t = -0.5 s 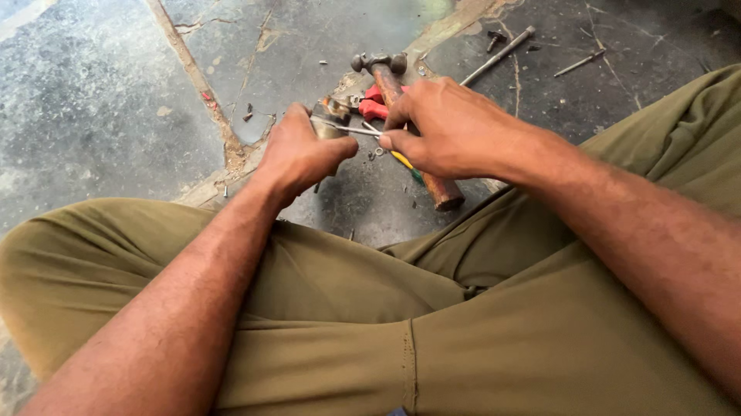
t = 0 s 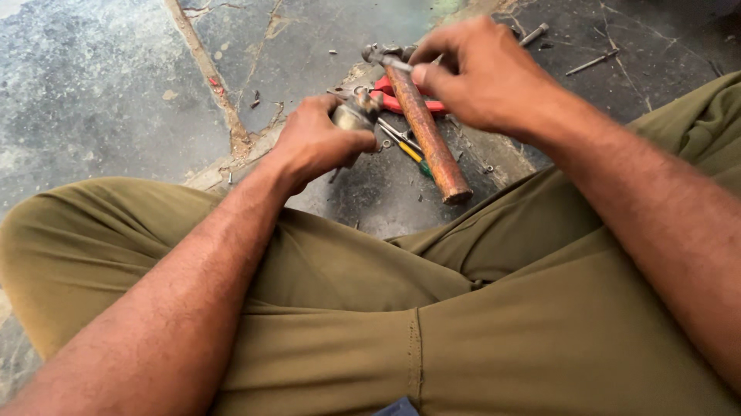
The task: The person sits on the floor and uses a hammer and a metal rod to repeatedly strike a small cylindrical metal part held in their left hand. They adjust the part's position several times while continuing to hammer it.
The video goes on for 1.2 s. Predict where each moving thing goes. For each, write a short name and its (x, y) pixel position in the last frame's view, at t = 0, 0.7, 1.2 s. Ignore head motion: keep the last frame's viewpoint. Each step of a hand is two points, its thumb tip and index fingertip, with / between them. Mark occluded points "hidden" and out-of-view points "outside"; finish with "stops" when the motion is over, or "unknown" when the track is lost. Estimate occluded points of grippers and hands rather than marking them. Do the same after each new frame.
cylindrical metal solenoid: (352, 118) (352, 168) (352, 168)
thin metal rod: (402, 66) (383, 120) (320, 34)
left hand: (372, 144)/(357, 125) (378, 151)/(372, 107) (344, 66)/(354, 60)
right hand: (417, 74)/(416, 62) (413, 110)/(403, 108) (402, 67)/(418, 81)

